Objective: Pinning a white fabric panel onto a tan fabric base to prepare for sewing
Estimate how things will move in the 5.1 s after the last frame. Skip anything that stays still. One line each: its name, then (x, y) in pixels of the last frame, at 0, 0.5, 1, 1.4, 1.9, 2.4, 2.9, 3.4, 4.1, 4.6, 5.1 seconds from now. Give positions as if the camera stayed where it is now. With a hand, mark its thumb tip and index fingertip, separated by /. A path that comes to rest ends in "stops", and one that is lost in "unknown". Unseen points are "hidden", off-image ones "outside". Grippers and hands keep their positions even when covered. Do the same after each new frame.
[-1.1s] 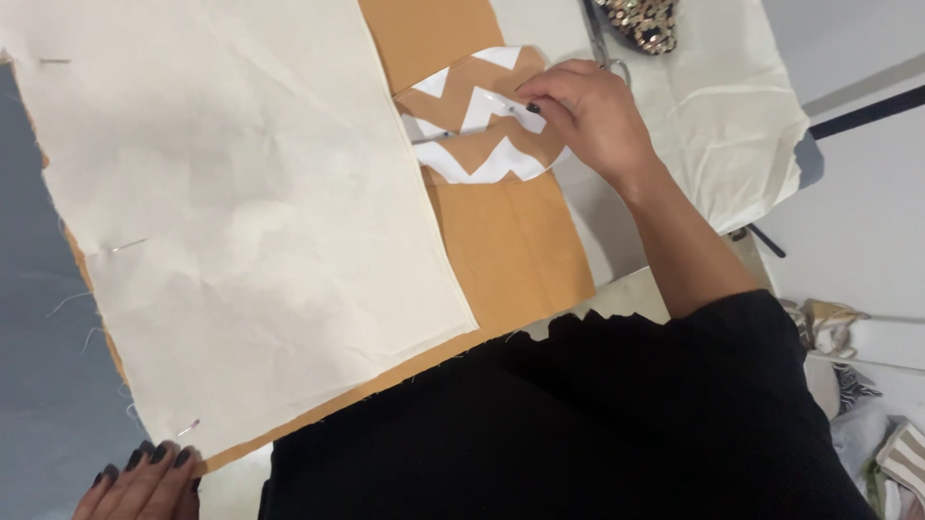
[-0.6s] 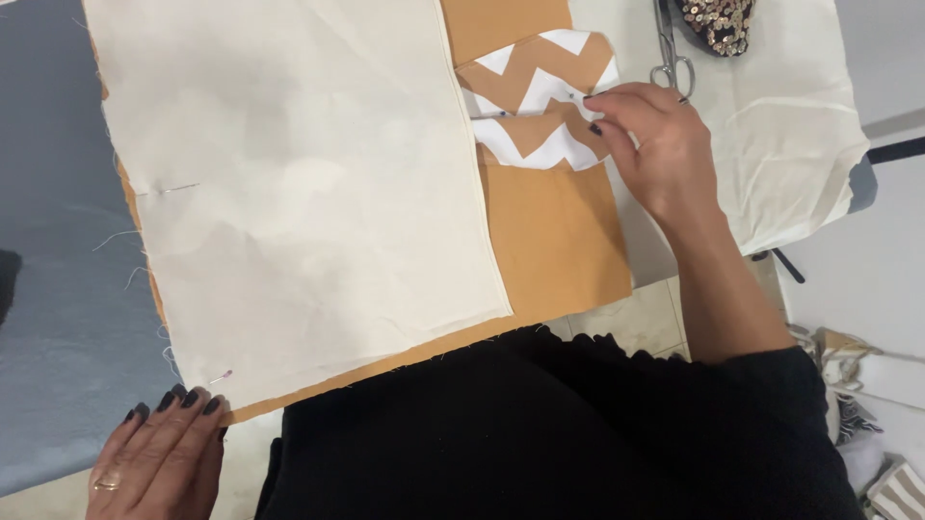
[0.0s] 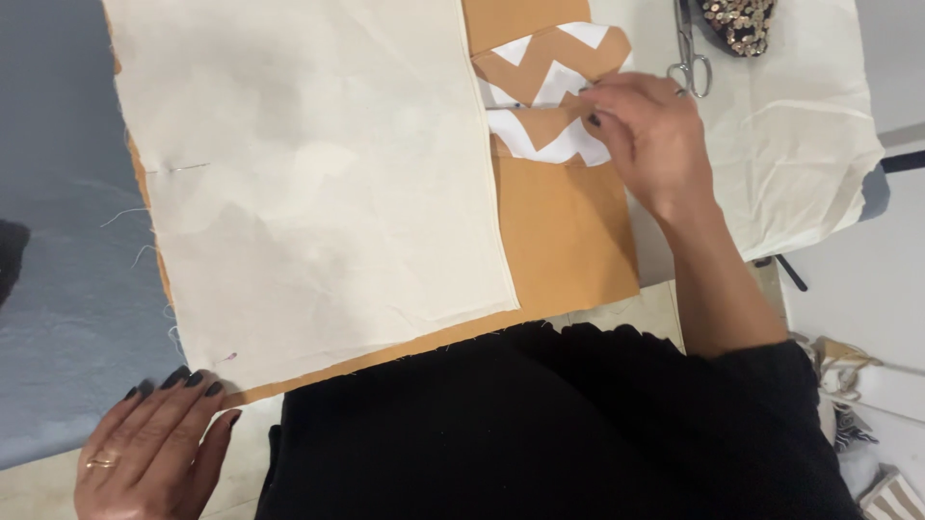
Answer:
sequined pincushion: (737, 20) (737, 20) (737, 20) (737, 20) (737, 20) (737, 20) (737, 20) (737, 20) (737, 20) (737, 20) outside
left hand: (236, 403)/(218, 400) (388, 172)/(362, 93) (392, 189)/(369, 112) (394, 189)/(372, 108) (401, 357)/(398, 286) (350, 350)/(373, 323) (234, 383)/(245, 379) (175, 398)/(169, 421) (293, 355)/(319, 386) (315, 346)/(330, 372) (296, 348)/(312, 364)
right hand: (603, 111)/(580, 98) (391, 190)/(380, 104) (387, 215)/(379, 113) (399, 240)/(387, 144) (478, 336)/(458, 285) (479, 324)/(454, 306) (471, 318)/(449, 310) (462, 325)/(439, 324) (450, 358)/(434, 351) (726, 88)/(708, 80) (747, 1)/outside

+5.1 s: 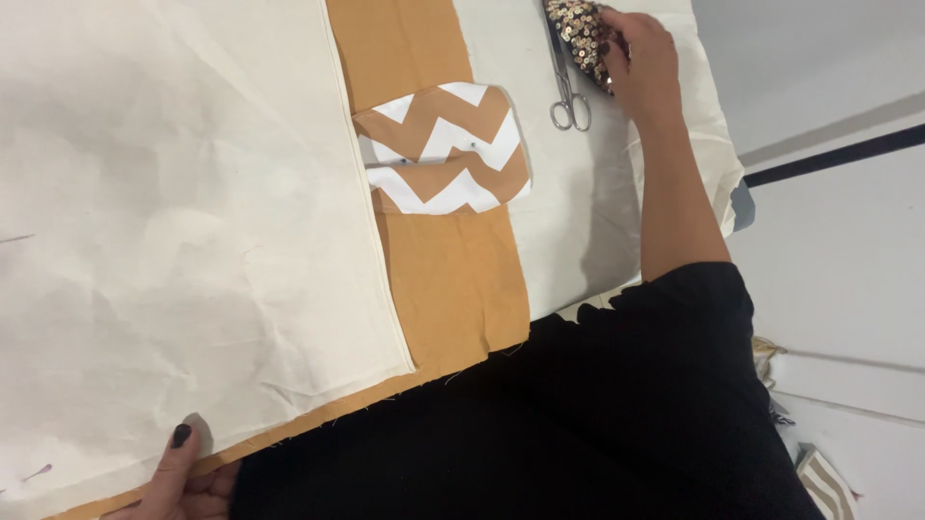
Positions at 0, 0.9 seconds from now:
sequined pincushion: (582, 36) (561, 22)
right hand: (614, 47)/(606, 13) (574, 47)/(567, 12)

